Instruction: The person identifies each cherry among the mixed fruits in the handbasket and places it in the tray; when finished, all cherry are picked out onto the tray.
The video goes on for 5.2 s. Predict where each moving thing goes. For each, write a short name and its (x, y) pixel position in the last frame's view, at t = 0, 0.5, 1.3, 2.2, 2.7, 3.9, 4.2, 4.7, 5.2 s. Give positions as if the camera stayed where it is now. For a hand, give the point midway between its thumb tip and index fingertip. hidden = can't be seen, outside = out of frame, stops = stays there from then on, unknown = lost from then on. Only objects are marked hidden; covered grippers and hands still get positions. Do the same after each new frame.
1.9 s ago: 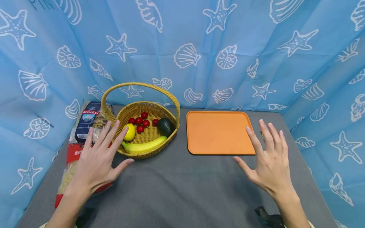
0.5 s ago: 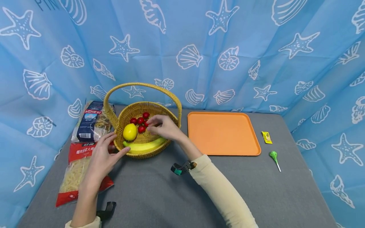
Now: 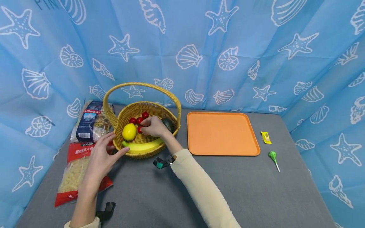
red cherry: (140, 129) (141, 128) (175, 135) (202, 118) (196, 120) stops
right hand: (144, 127) (142, 127) (175, 136) (203, 118) (197, 120) (199, 118) (192, 124) (159, 129) (147, 118)

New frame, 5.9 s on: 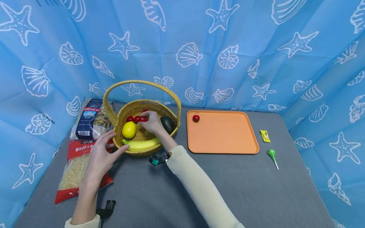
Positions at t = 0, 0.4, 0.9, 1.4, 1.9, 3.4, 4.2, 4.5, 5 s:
red cherry: (144, 119) (145, 120) (176, 136) (202, 126) (209, 116) stops
right hand: (143, 119) (144, 119) (177, 137) (204, 126) (211, 116) (210, 118) (163, 127) (146, 119) (142, 116)

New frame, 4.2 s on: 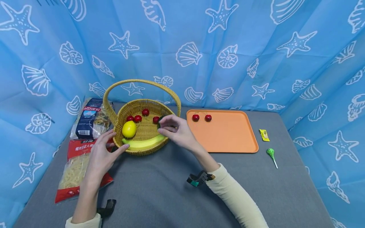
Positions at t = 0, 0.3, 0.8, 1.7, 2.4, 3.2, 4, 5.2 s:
red cherry: (156, 120) (156, 120) (152, 125) (146, 134) (142, 133) (187, 130) (219, 120) (218, 117)
right hand: (163, 127) (146, 119) (142, 115) (143, 131) (143, 134) (191, 134) (222, 118) (221, 116)

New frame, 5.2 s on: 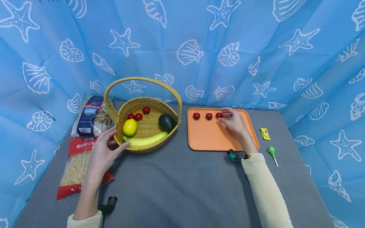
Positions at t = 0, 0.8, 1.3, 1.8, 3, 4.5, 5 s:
red cherry: (139, 117) (139, 117) (139, 117) (138, 116) (151, 120) (198, 130) (198, 130)
right hand: (222, 114) (180, 129) (146, 118) (140, 115) (152, 121) (199, 130) (199, 131)

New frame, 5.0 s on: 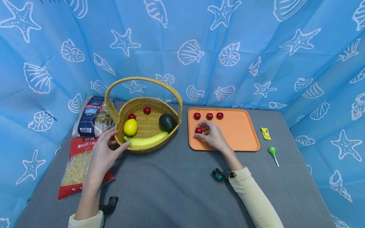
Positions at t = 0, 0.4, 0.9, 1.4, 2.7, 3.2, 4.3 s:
red cherry: (147, 110) (147, 110) (147, 110) (147, 110) (140, 119) (143, 118) (211, 128)
right hand: (200, 131) (202, 127) (179, 125) (149, 115) (142, 119) (145, 119) (214, 127)

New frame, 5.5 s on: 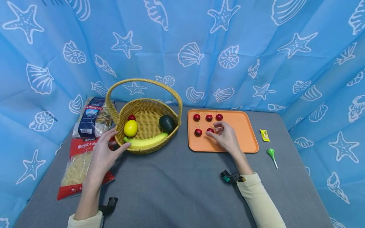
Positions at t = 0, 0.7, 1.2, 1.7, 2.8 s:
red cherry: (132, 118) (132, 118) (132, 118) (132, 118) (139, 111)
right hand: (214, 129) (177, 125) (144, 115) (136, 113) (140, 112)

